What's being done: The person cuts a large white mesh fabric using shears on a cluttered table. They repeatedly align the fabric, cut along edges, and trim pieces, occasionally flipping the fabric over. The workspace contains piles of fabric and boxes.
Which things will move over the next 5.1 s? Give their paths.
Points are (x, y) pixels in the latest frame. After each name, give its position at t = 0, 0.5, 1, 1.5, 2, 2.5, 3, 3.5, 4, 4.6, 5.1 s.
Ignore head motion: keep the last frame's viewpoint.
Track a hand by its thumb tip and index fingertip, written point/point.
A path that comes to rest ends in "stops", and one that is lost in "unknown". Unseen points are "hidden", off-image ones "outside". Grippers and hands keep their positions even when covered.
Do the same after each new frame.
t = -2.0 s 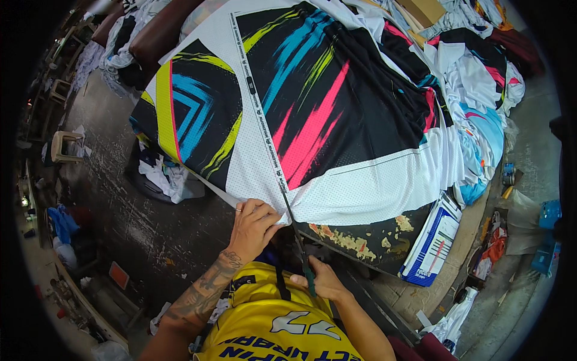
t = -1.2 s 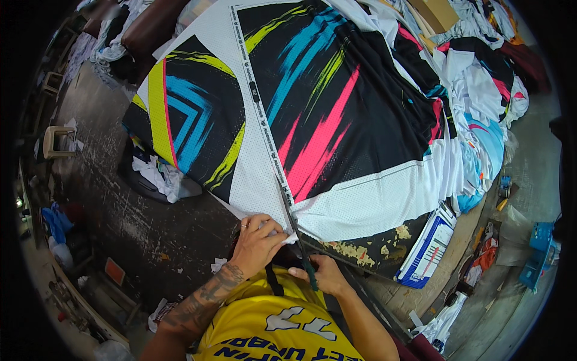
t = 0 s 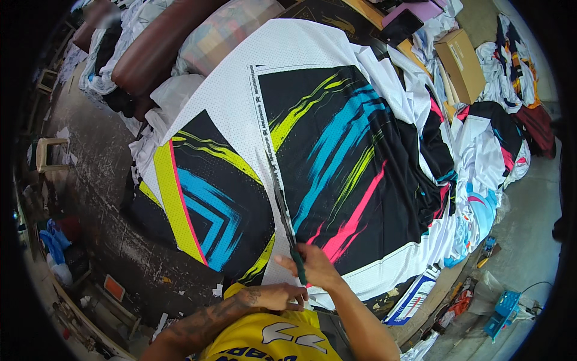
large dark-handled shears: (289, 230) (282, 208) (271, 164) (258, 125) (404, 259) (411, 300) (409, 306) stops
large mesh fabric with black, pink and blue streak print: (347, 171) (346, 182) (348, 178) (355, 173) (355, 173) (374, 201) (321, 232) (488, 172) (508, 162) stops
white mesh fabric with chevron panels: (207, 203) (205, 208) (205, 199) (196, 173) (197, 231) (255, 249) (331, 264) (404, 270) (332, 221) (313, 335) (307, 281)
left hand: (302, 311)/(304, 301) (311, 305)/(312, 299) (293, 285)/(294, 285) (248, 184)/(213, 153) (239, 200)/(221, 168) (238, 263)/(239, 252) (293, 262)/(288, 248) (462, 199)/(475, 180) (307, 311)/(281, 283) unknown
right hand: (276, 261)/(296, 266) (266, 238)/(289, 249) (252, 189)/(272, 209) (236, 136)/(264, 160) (379, 273)/(383, 283) (395, 302)/(406, 302) (357, 289)/(369, 272) (515, 224)/(520, 220) (324, 300)/(325, 288) (510, 266)/(527, 248) (437, 309)/(448, 299)

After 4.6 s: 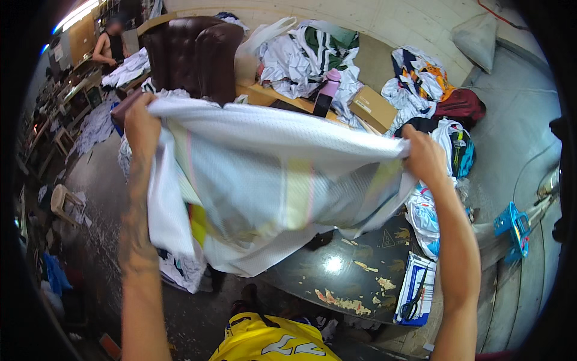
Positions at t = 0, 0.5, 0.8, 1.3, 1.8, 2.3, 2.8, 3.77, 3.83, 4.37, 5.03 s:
white mesh fabric with chevron panels: (270, 180) (278, 209) (284, 243) (283, 233) (306, 211) (299, 224) (291, 243) (312, 209) (312, 209) (318, 197) (313, 203)
left hand: (152, 113)/(156, 100) (161, 250)/(154, 227) (208, 269)/(196, 239) (241, 189)/(232, 171) (267, 134)/(258, 121) (180, 252)/(197, 250) (143, 267)/(134, 257) (245, 138)/(239, 136) (246, 136)/(240, 134) (256, 135)/(250, 123) (313, 172)/(317, 159)
right hand: (411, 158)/(411, 141) (419, 255)/(419, 238) (364, 303)/(375, 276) (349, 293)/(361, 279) (379, 190)/(389, 178) (348, 319)/(335, 314) (369, 351)/(377, 345) (408, 216)/(408, 222) (408, 211)/(409, 217) (401, 197)/(409, 199) (371, 277)/(373, 283)

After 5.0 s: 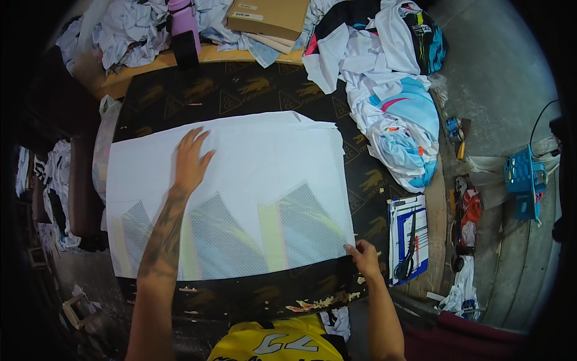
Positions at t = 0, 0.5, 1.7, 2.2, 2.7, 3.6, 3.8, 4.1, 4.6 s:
large dark-handled shears: (410, 251) (410, 251) (410, 251) (410, 251) (409, 247) (279, 357) (238, 327) (237, 320) (233, 304)
white mesh fabric with chevron panels: (233, 194) (245, 191) (239, 237) (221, 226) (241, 221) (230, 226) (233, 232) stops
left hand: (212, 153)/(207, 132) (234, 122)/(232, 119) (191, 308)/(169, 302) (155, 221)/(142, 205) (187, 260)/(175, 242) (217, 302)/(213, 299) (215, 303)/(211, 301) stops
right hand: (348, 246)/(353, 252) (347, 250)/(353, 260) (382, 251)/(390, 247) (329, 208)/(326, 186) (402, 263)/(415, 253) outside/(278, 356) (228, 349)/(238, 337) (226, 342)/(235, 340) (222, 327)/(237, 335)

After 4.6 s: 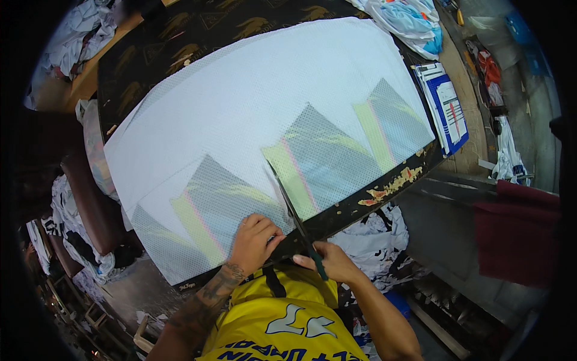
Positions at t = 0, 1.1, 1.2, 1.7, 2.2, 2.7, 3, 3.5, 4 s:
large dark-handled shears: (299, 226) (247, 108) (243, 103) (409, 116) (451, 115) stops
white mesh fabric with chevron panels: (266, 144) (245, 145) (244, 148) (188, 170) (188, 170) (220, 158) (242, 152) (274, 213) (338, 182)
white mesh fabric with chevron panels: hidden hidden hidden (335, 97) (396, 97) (459, 60) stops
left hand: (281, 239)/(277, 236) (288, 248)/(287, 239) (288, 247)/(288, 239) (282, 163)/(266, 139) (408, 128)/(402, 112) (292, 142)/(256, 135) (246, 254)/(226, 267) (243, 310)/(229, 306) (60, 254)/(68, 243)
right hand: (297, 262)/(314, 265) (236, 124)/(265, 142) (233, 119)/(262, 137) (394, 128)/(405, 136) (420, 138)/(428, 110) (413, 79)/(413, 63) (357, 116)/(366, 106) (415, 122)/(410, 109) (476, 16)/(467, 16)

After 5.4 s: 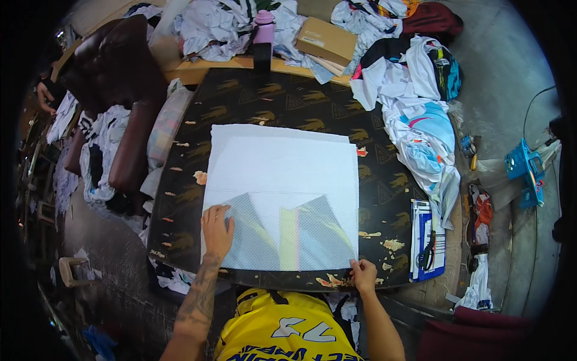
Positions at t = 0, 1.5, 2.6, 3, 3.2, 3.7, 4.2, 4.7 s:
white mesh fabric with chevron panels: (444, 203) (451, 190) (445, 208) (453, 226) (436, 235) (400, 213) (350, 148) (328, 146)
left hand: (229, 221)/(225, 208) (291, 199)/(291, 191) (412, 196)/(406, 175) (410, 191)/(404, 192) (465, 178)/(450, 171) (246, 154)/(255, 142) (168, 95)/(165, 90) (179, 78)/(174, 73)
right hand: (351, 262)/(353, 270) (444, 208)/(445, 209) (482, 142)/(480, 146) (472, 162)/(480, 141) (440, 194)/(447, 159) (473, 146)/(475, 135) (476, 126)/(473, 126) (449, 118)/(448, 118)

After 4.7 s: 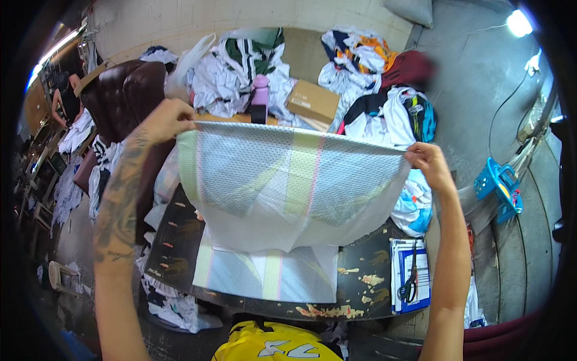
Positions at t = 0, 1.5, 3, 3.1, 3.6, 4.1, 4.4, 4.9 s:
white mesh fabric with chevron panels: (293, 185) (269, 240) (281, 237) (283, 236) (279, 243) (274, 244) (272, 244) (267, 241)
left hand: (193, 129)/(190, 125) (195, 281)/(181, 266) (325, 230)/(332, 223) (320, 256)/(321, 245) (238, 301)/(242, 297) (242, 301)/(246, 295) (254, 308)/(264, 300) (203, 289)/(202, 283)
right hand: (404, 157)/(404, 157) (345, 293)/(356, 283) (332, 308)/(336, 314) (332, 301)/(338, 308) (336, 303)/(338, 310) (338, 303)/(343, 305) (292, 318)/(291, 300) (292, 308)/(291, 301)

